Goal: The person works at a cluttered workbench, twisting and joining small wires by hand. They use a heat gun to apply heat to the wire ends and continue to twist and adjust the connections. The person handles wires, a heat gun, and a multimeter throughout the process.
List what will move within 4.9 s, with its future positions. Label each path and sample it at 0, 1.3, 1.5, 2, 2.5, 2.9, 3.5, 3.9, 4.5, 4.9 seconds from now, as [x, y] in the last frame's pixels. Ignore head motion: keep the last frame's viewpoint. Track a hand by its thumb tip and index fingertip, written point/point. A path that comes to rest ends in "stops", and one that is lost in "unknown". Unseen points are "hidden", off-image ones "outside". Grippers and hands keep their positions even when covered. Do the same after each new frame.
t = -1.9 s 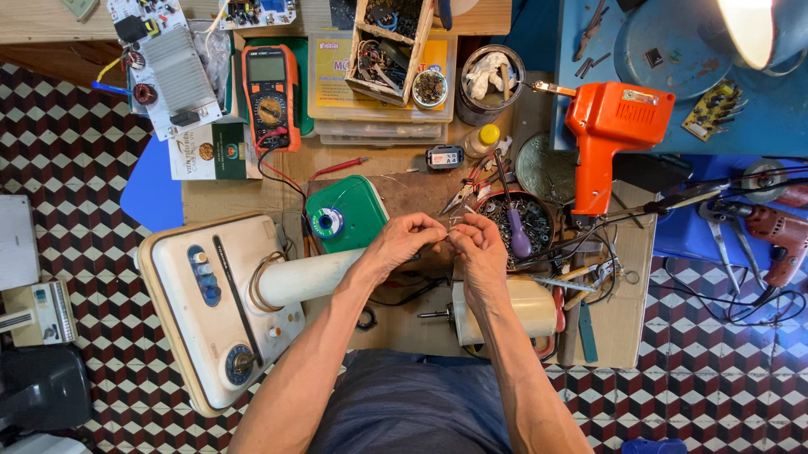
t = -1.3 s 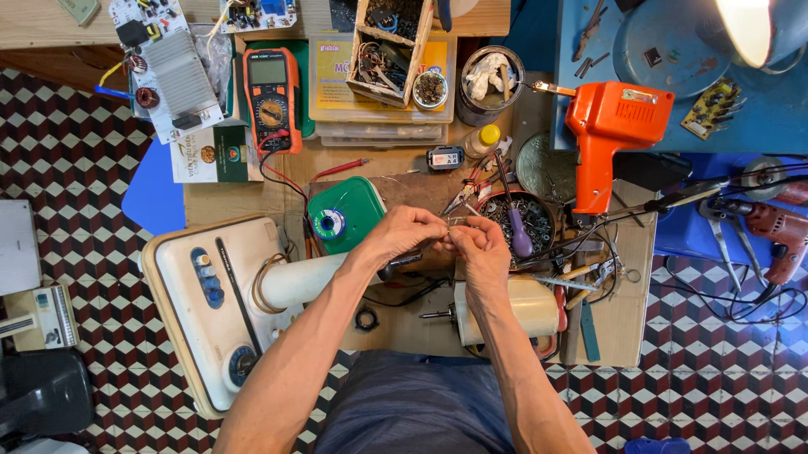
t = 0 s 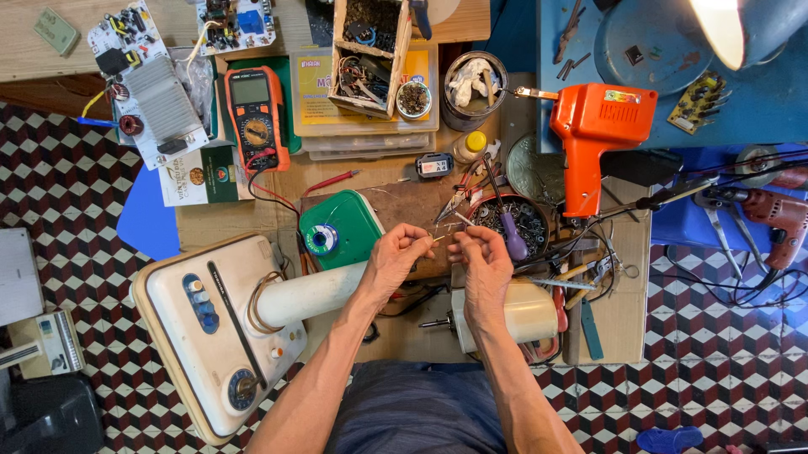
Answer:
thin white motor lead wires: [462, 219] [449, 209] [449, 207] [451, 208] [445, 216] [445, 222] [443, 225] [440, 226] [440, 230] [434, 230]
right hand: [465, 237]/[467, 228] [450, 212]/[449, 217] [451, 213]/[450, 215] [451, 217]/[460, 206] [451, 217]/[455, 208] [450, 229]/[452, 219] [451, 230]/[451, 221] [447, 232]/[441, 221] [444, 235]/[439, 221] [443, 240]/[435, 222]

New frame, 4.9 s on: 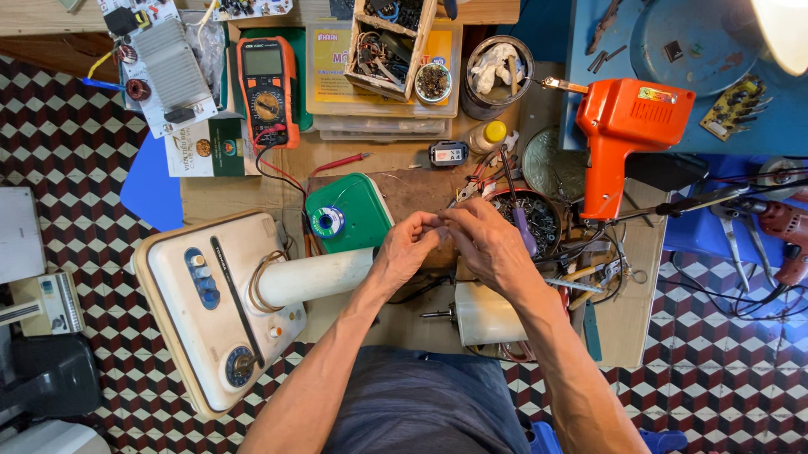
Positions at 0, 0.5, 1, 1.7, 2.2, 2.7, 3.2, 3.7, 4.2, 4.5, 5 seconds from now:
thin white motor lead wires: [446, 222] [459, 219] [463, 221] [463, 222] [466, 221] [461, 222] [467, 218] [459, 217] [465, 200] stops
beige fan stand wires: hidden hidden hidden hidden hidden hidden hidden [421, 240] [444, 230] [439, 233] [433, 237]
left hand: [442, 233]/[443, 226] [448, 244]/[448, 236] [452, 253]/[451, 244] [454, 249]/[451, 244] [456, 253]/[448, 247] [452, 250]/[453, 245] [453, 249]/[448, 244] [445, 240]/[440, 232] [452, 201]/[453, 188] [449, 195]/[456, 189] [443, 194]/[452, 210]
right hand: [455, 234]/[449, 214] [461, 252]/[464, 244] [469, 256]/[472, 252] [464, 257]/[465, 249] [475, 251]/[474, 252] [463, 259]/[459, 246] [466, 249]/[467, 255] [463, 216]/[469, 203] [469, 207]/[475, 199] stops

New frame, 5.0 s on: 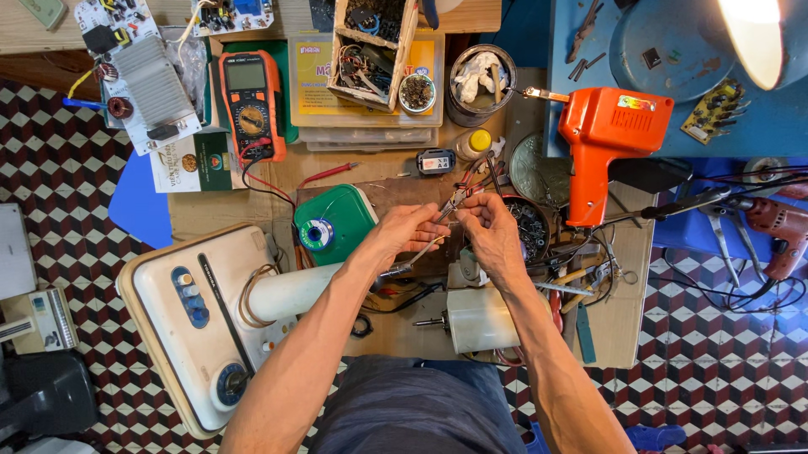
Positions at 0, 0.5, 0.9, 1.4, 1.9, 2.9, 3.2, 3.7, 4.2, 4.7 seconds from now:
thin white motor lead wires: [452, 212] [451, 212] [452, 217] [450, 216] [451, 213] [452, 217] [452, 218] [464, 219] [473, 223] [475, 222]
left hand: [433, 205]/[443, 220] [439, 213]/[449, 226] [440, 219]/[444, 224] [437, 217]/[429, 223] [438, 209]/[435, 202] [442, 221]/[435, 214] [447, 225]/[442, 219] [457, 230]/[460, 211] [468, 227]/[465, 210] [467, 228]/[464, 217]
right hand: [459, 213]/[464, 206] [457, 216]/[460, 212] [456, 218]/[458, 215] [457, 219]/[459, 213] [458, 216]/[460, 211] [457, 225]/[462, 213] [455, 227]/[458, 213] [470, 223]/[471, 220] [481, 224]/[480, 224] [481, 242]/[488, 214]

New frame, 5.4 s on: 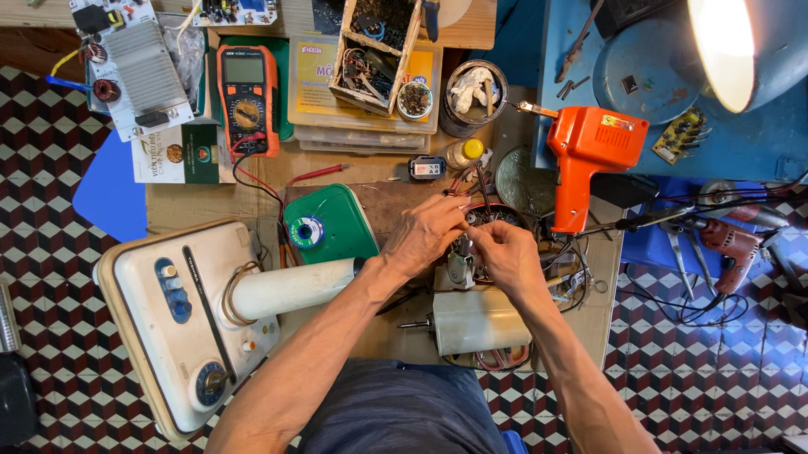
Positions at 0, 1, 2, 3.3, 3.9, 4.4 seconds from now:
right hand: [472, 233]/[473, 242] [471, 231]/[475, 228] [593, 90]/[579, 72] [497, 213]/[499, 204] stops

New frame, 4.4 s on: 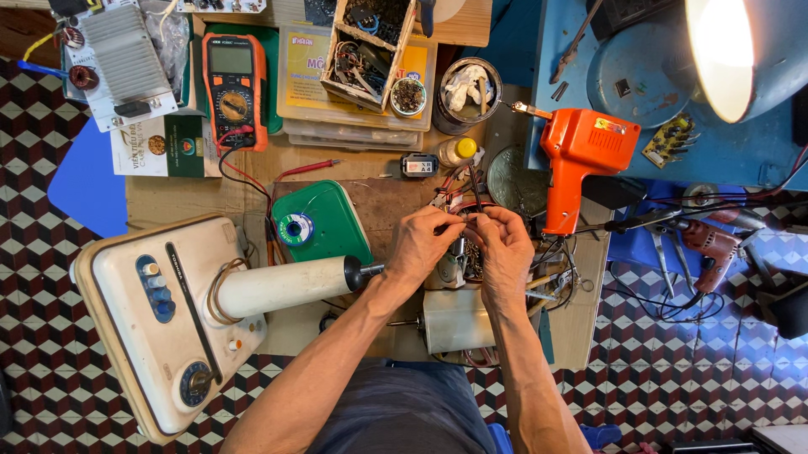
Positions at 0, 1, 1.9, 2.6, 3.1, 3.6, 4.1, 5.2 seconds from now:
thin white motor lead wires: [465, 228] [463, 228] [448, 221] [446, 218] [441, 218] [439, 216] [442, 210] [436, 233]
beige fan stand wires: hidden hidden hidden [436, 262] [436, 262] [435, 249] [437, 245] [429, 248]
short black heat-shrink sleeve: [467, 216] [465, 221] [444, 217] hidden hidden hidden hidden hidden
left hand: [461, 228]/[460, 219] [461, 229]/[460, 218] [443, 226]/[440, 212] [436, 225]/[430, 222] [432, 219]/[424, 216] [429, 251]/[423, 232] [431, 247]/[424, 243] [424, 244]/[422, 238]
right hand: [486, 216]/[486, 209] [477, 221]/[475, 221] [440, 226]/[444, 214] [450, 222]/[434, 209] [443, 221]/[439, 222] [447, 215]/[442, 215] [450, 211]/[445, 212] [439, 237]/[434, 239]

